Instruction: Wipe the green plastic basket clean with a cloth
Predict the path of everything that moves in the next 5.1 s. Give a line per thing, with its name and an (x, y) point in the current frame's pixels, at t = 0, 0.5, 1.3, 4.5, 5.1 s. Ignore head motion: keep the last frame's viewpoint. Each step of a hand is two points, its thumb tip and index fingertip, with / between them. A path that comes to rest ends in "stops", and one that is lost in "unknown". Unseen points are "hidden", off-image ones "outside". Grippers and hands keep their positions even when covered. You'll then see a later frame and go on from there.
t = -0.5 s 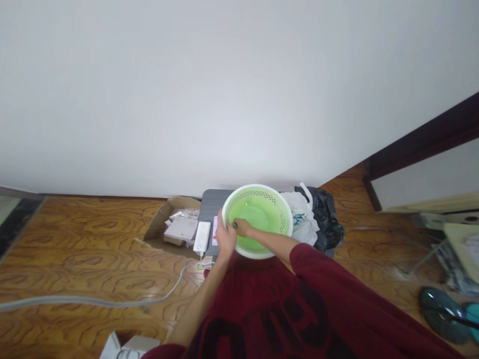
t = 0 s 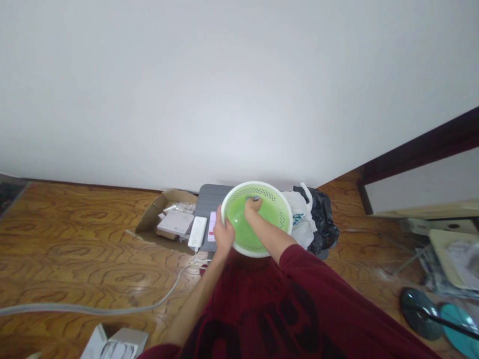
small gray-blue cloth: (254, 199) (244, 237) (245, 239) (250, 208) hidden
left hand: (226, 219)/(220, 205) (225, 218)/(219, 206) (226, 219)/(219, 206) (230, 234)/(218, 222) (230, 234)/(218, 222)
right hand: (245, 200)/(244, 197) (246, 239)/(244, 238) (251, 243)/(247, 242) (254, 218)/(255, 220) unknown

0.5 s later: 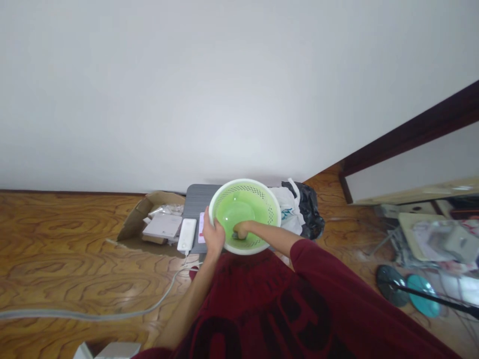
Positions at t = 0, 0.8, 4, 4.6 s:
small gray-blue cloth: (236, 235) (237, 238) (240, 206) hidden
left hand: (215, 219)/(208, 206) (215, 219)/(207, 207) (221, 235)/(208, 223) (221, 234)/(208, 223)
right hand: (237, 238)/(235, 236) (243, 241)/(239, 240) (245, 216)/(245, 217) unknown

